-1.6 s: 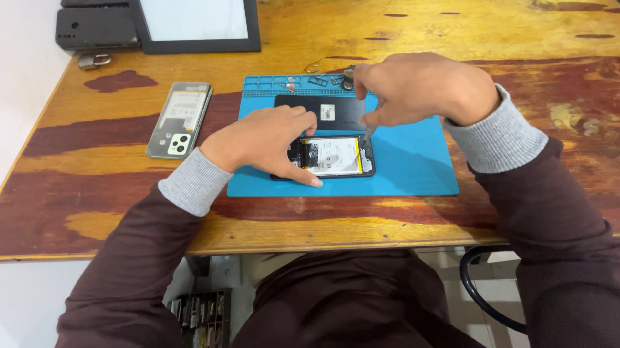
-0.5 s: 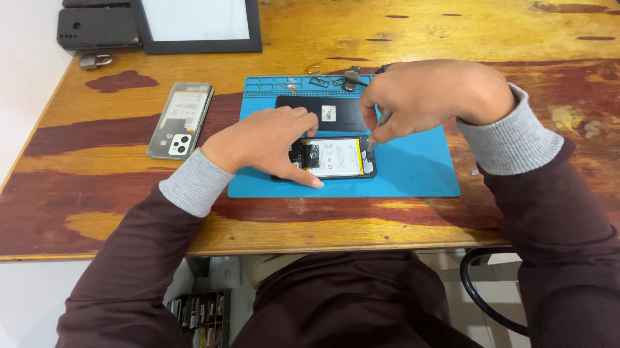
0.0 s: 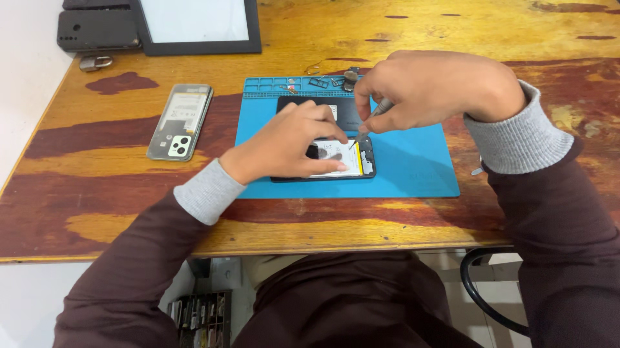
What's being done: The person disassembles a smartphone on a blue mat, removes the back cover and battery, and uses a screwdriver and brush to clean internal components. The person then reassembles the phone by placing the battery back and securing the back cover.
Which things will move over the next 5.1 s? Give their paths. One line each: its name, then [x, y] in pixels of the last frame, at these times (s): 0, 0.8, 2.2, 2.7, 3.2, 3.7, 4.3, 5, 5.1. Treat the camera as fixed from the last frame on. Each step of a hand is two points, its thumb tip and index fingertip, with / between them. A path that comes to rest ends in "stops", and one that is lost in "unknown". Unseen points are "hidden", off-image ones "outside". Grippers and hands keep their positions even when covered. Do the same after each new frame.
grey precision screwdriver: [379, 111] [380, 119] [375, 125] [371, 127] [372, 130] [371, 122] [375, 121] [393, 110] [392, 106]
left hand: [342, 172]/[344, 146] [311, 124]/[306, 122] [320, 136]/[308, 128] [319, 137]/[308, 129] [321, 139]/[309, 130] [321, 138]/[309, 129] [314, 113]/[308, 115] [363, 163]/[360, 157] [363, 162]/[359, 157]
right hand: [366, 131]/[366, 112] [374, 136]/[383, 121] [373, 153]/[369, 111] [370, 153]/[379, 121] [374, 150]/[377, 129] [363, 146]/[369, 108] [369, 142]/[363, 94] [393, 107]/[395, 96] [394, 101]/[396, 91]

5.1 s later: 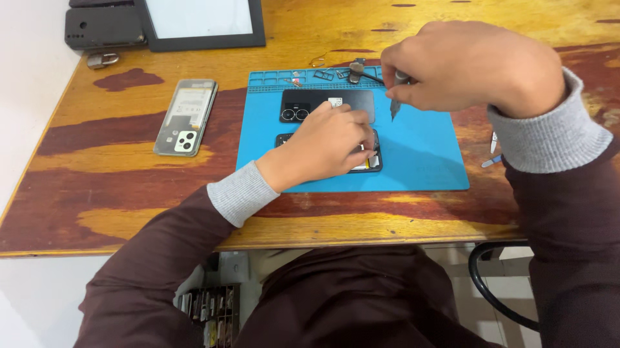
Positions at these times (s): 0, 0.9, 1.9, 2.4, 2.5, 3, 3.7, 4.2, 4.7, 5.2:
grey precision screwdriver: [397, 99] [394, 100] [395, 112] [388, 123] [387, 124] hidden hidden hidden [393, 152] [415, 117]
left hand: [367, 157]/[363, 151] [302, 112]/[315, 104] [330, 156]/[321, 128] [330, 180]/[332, 131] [330, 179]/[332, 131] [330, 180]/[331, 130] [372, 168]/[382, 134] [366, 164]/[377, 136] [362, 171]/[368, 153] [368, 167]/[363, 161]
right hand: [399, 94]/[401, 84] [398, 89]/[405, 89] [388, 136]/[411, 111] [381, 149]/[405, 124] [382, 147]/[409, 123] [376, 154]/[401, 129] [338, 126]/[354, 100] [339, 126]/[350, 100] [381, 129]/[365, 108] [410, 94]/[383, 76]

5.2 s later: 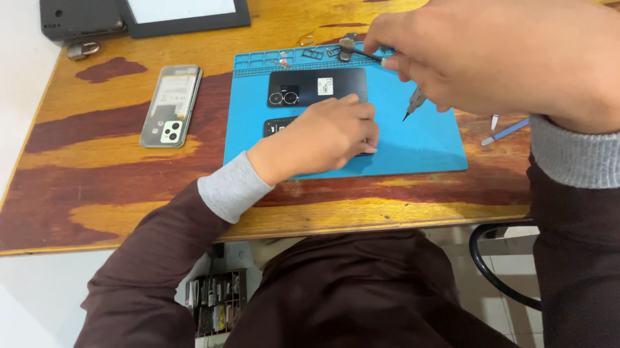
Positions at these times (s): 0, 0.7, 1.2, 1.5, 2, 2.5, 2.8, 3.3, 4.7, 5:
grey precision screwdriver: [419, 96] [430, 84] [399, 96] [379, 100] [378, 100] [369, 84] [360, 80] [371, 87] [364, 84] [379, 85]
left hand: [370, 152]/[365, 145] [308, 94]/[319, 86] [298, 95]/[296, 93] [298, 92]/[297, 91] [304, 97]/[298, 94] [331, 121]/[333, 96] [335, 113]/[330, 105] [305, 91]/[300, 91] [333, 121]/[334, 114] [309, 94]/[303, 91]
right hand: [414, 69]/[384, 51] [409, 54]/[405, 48] [380, 67]/[361, 64] [360, 74]/[351, 76] [359, 75]/[349, 76] [351, 58]/[343, 53] [341, 52]/[337, 45] [360, 58]/[347, 61] [350, 58]/[338, 55] [369, 51]/[353, 56]

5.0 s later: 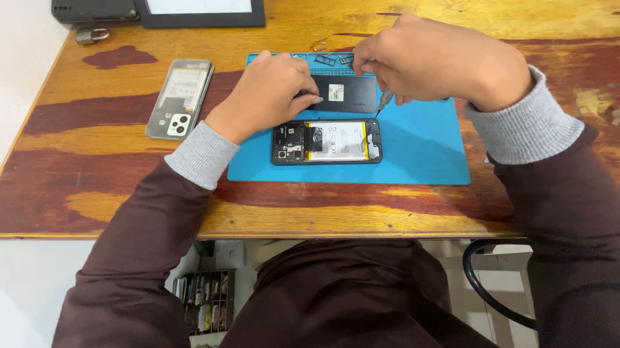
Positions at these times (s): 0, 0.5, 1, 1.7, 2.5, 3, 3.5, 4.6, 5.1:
grey precision screwdriver: [387, 97] [385, 102] [384, 102] [386, 100] [370, 114] [374, 102] [372, 102] hidden hidden
opened smartphone with exposed battery: [326, 141] [326, 141] [326, 141] [327, 143] [370, 146] stops
left hand: [317, 101]/[311, 97] [323, 107]/[316, 102] [324, 106]/[318, 101] [279, 169]/[281, 119] [311, 182]/[330, 120] [316, 177]/[326, 119] [316, 177]/[326, 119] [312, 176]/[323, 120] [325, 131]/[337, 87]
right hand: [380, 64]/[363, 67] [375, 71]/[364, 74] [376, 70]/[365, 74] [374, 68]/[360, 65] [355, 139]/[349, 125] [357, 126]/[358, 114] [354, 126]/[357, 114] [352, 114]/[371, 99] [311, 115]/[313, 90]

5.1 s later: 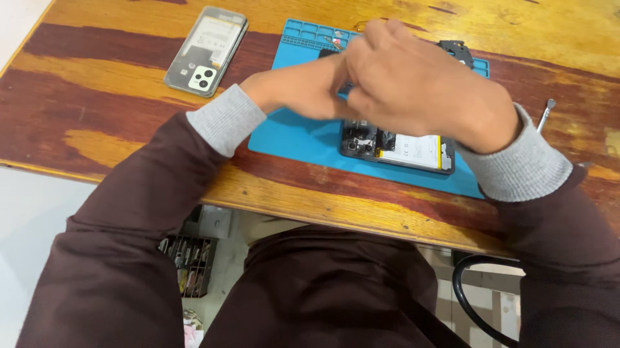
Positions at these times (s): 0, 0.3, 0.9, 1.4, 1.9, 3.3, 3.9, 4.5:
left hand: [366, 120]/[388, 77] [376, 109]/[397, 84] [380, 104]/[389, 86] [381, 105]/[394, 82] [384, 103]/[394, 77] [363, 90]/[367, 80] [372, 110]/[364, 97] [363, 93]/[370, 82]
right hand: [359, 100]/[366, 75] [344, 73]/[365, 43] [344, 74]/[357, 43] [342, 81]/[353, 46] [354, 66]/[355, 47] outside [378, 18]/[370, 18] [349, 36]/[346, 14]

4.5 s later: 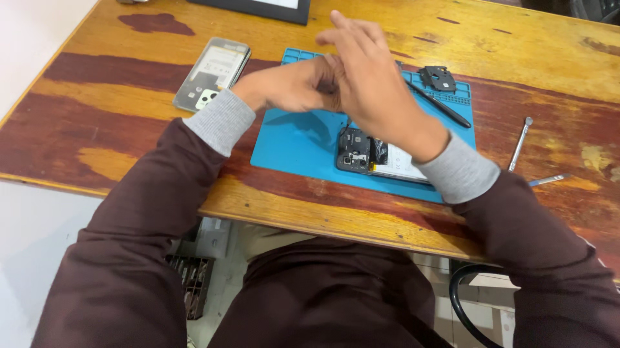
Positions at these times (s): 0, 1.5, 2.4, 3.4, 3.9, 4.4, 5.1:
grey precision screwdriver: hidden hidden [361, 110] [377, 112] [353, 121] hidden hidden
left hand: [346, 110]/[352, 100] [349, 112]/[357, 76] [334, 139]/[341, 124] [326, 103]/[342, 97] [324, 102]/[333, 97] [318, 99]/[324, 90] [335, 133]/[352, 96]
right hand: [328, 60]/[325, 41] [311, 76]/[322, 51] [342, 94]/[375, 95] [356, 100]/[382, 106] [332, 116]/[360, 114] [347, 125]/[347, 122] [306, 97]/[331, 67]

